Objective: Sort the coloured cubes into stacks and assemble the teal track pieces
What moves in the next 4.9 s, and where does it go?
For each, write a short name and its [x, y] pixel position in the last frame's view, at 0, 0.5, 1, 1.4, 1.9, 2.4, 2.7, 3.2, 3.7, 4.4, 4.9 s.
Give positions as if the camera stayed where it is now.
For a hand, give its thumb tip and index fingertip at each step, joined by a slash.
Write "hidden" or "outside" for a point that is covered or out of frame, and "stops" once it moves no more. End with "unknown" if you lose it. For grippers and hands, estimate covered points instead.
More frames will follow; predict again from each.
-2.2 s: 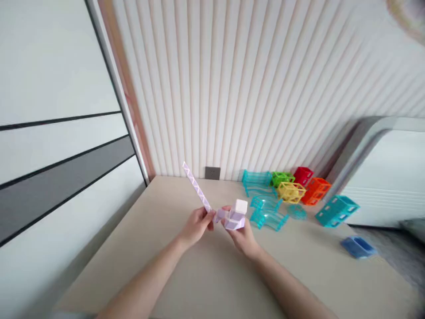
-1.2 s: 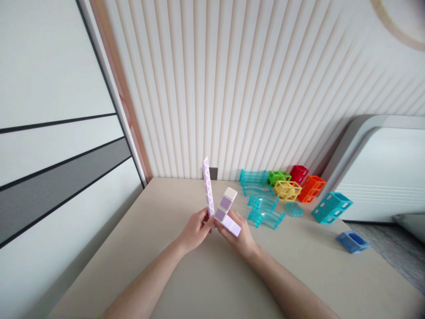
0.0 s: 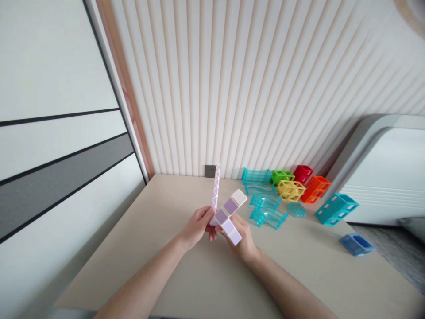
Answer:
purple and white snake puzzle: [216, 220] [211, 204] [220, 216] [218, 214] [216, 214] [217, 214] [219, 214] [215, 208] [217, 212] [216, 213] [211, 208]
left hand: [218, 209]/[218, 220] [205, 203]/[207, 199] [215, 214]/[219, 210] [212, 208]/[213, 208] [209, 203]/[213, 206] [208, 200]/[212, 212] [206, 199]/[213, 214] [213, 209]/[214, 205] [211, 203]/[212, 211] [217, 211]/[210, 206] [217, 210]/[209, 207]
right hand: [220, 228]/[216, 231] [224, 215]/[219, 208] [224, 208]/[218, 224] [218, 216]/[216, 230] [217, 220]/[208, 212] [215, 223]/[209, 212] [220, 221]/[212, 220] [228, 206]/[220, 230] [225, 213]/[216, 202] [223, 210]/[212, 218] [219, 213]/[222, 213]

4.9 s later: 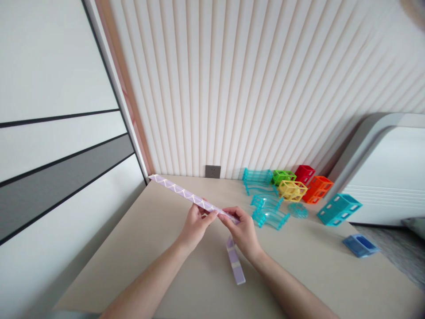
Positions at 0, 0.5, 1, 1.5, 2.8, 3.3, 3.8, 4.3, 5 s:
purple and white snake puzzle: [211, 208] [203, 200] [202, 204] [201, 204] [193, 199] [194, 199] [183, 189] [181, 189] [217, 225]
left hand: [217, 210]/[209, 207] [202, 199]/[194, 195] [216, 210]/[207, 203] [216, 210]/[205, 202] [199, 199]/[193, 192] [210, 207]/[202, 199] [210, 206]/[202, 204] [217, 213]/[211, 207] [192, 202]/[178, 191]
right hand: [220, 214]/[223, 213] [222, 211]/[217, 213] [220, 216]/[214, 226] [218, 219]/[213, 230] [233, 209]/[223, 217] [222, 219]/[216, 224] [216, 222]/[220, 231] [220, 220]/[217, 215] [284, 267]/[278, 252]

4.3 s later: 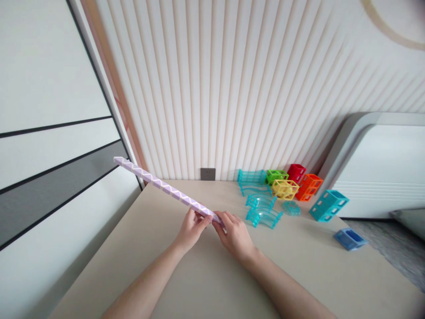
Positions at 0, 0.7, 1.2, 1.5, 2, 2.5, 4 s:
purple and white snake puzzle: [176, 193] [219, 232] [275, 265] [284, 261] [298, 267] [297, 264] [312, 253]
blue cube frame: [350, 238] [350, 238] [350, 238] [350, 238] [345, 234] [345, 235] [337, 227]
left hand: [211, 215]/[205, 209] [186, 205]/[172, 195] [225, 268]/[223, 256] [237, 260]/[242, 256] [238, 260]/[244, 257] [249, 259]/[254, 256] unknown
right hand: [214, 222]/[212, 217] [276, 264]/[271, 250] [359, 279]/[342, 262] [357, 275]/[342, 260] [349, 239]/[345, 230] [345, 237]/[344, 224] unknown

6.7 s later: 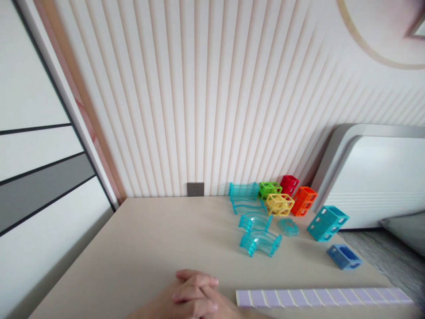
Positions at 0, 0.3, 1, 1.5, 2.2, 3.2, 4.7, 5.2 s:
teal curved track piece: [260, 242] [260, 242] [260, 242] [260, 242] [254, 243] [204, 244] stops
teal wavy track piece: hidden hidden hidden hidden hidden [210, 217] [207, 207] [190, 203]
left hand: outside/[212, 310] [211, 313]/[216, 267] [194, 264]/[200, 268] [196, 265]/[201, 270] [196, 267]/[201, 273] [184, 249]/[189, 231] [163, 235]/[164, 223] [164, 235]/[165, 223]
right hand: outside/[170, 294] [190, 312]/[178, 289] [247, 242]/[247, 216] [250, 250]/[244, 230] [240, 245]/[238, 240] [188, 246]/[186, 233] [239, 194]/[244, 184] [207, 210]/[204, 200]

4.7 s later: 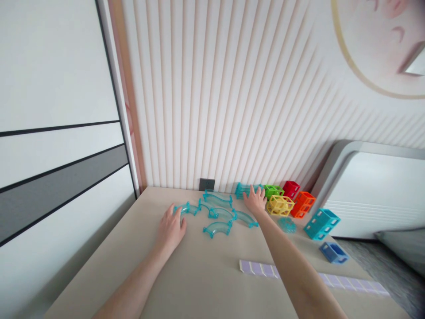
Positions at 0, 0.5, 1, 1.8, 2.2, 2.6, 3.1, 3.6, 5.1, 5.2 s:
teal curved track piece: [187, 209] [185, 209] [180, 210] [173, 213] [173, 213] [173, 213] [173, 213] [173, 213] hidden hidden
teal curved track piece: hidden [207, 207] [198, 218] [193, 221] stops
teal wavy track piece: [218, 199] [203, 195] [197, 197] [183, 198] [152, 199] [153, 203] [151, 201] [152, 198] [150, 207] [150, 207]
teal straight track piece: hidden [227, 196] [227, 196] [227, 196] [227, 196] [227, 196] [227, 196] [222, 199] [184, 201] [184, 201]
teal straight track piece: [246, 194] [246, 194] [246, 194] [246, 194] [246, 194] [246, 195] [246, 196] [233, 199] [201, 198] [201, 198]
teal straight track piece: [248, 188] [248, 188] [248, 188] [248, 188] [248, 188] [246, 189] [246, 192] [235, 196] hidden hidden
left hand: [181, 217]/[182, 209] [181, 218]/[182, 209] [183, 217]/[187, 201] [185, 206]/[186, 203] [158, 199]/[156, 197] [162, 206]/[159, 205] [153, 210]/[155, 205] [157, 207]/[157, 202] [176, 212]/[180, 211] [176, 212]/[180, 211]
right hand: [246, 192]/[251, 184] [217, 202]/[215, 194] [204, 208]/[197, 202] [207, 205]/[199, 193] [211, 209]/[204, 204] [248, 195]/[246, 189] [247, 196]/[248, 191] [237, 202]/[239, 198] [214, 191]/[214, 198] [214, 191]/[214, 197]

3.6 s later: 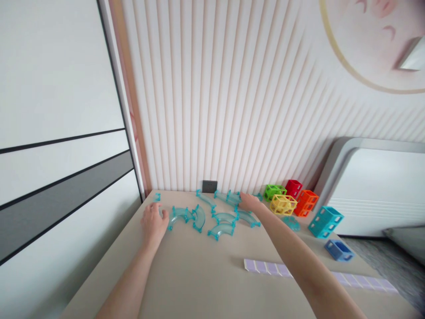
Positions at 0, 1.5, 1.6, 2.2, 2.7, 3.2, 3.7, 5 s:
teal straight track piece: [224, 199] [188, 203] stops
teal straight track piece: [236, 200] [204, 200] stops
teal straight track piece: [238, 197] hidden hidden [210, 188] [201, 194] [193, 210] [185, 208] [191, 223]
teal straight track piece: [254, 197] [254, 197] [254, 197] [254, 197] [254, 197] [254, 197] [250, 198] [217, 206]
left hand: [163, 210]/[162, 205] [180, 214]/[184, 213] [180, 214]/[184, 213] [180, 214]/[185, 213] [180, 213]/[184, 203] [183, 214]/[184, 213] [178, 210]/[180, 208] [184, 216]/[185, 215]
right hand: [240, 203]/[241, 198] [217, 193]/[217, 199] [216, 192]/[217, 198] [219, 183]/[215, 190] [214, 189]/[207, 194] [207, 196]/[204, 201] [241, 203]/[242, 196] [345, 191]/[343, 193]

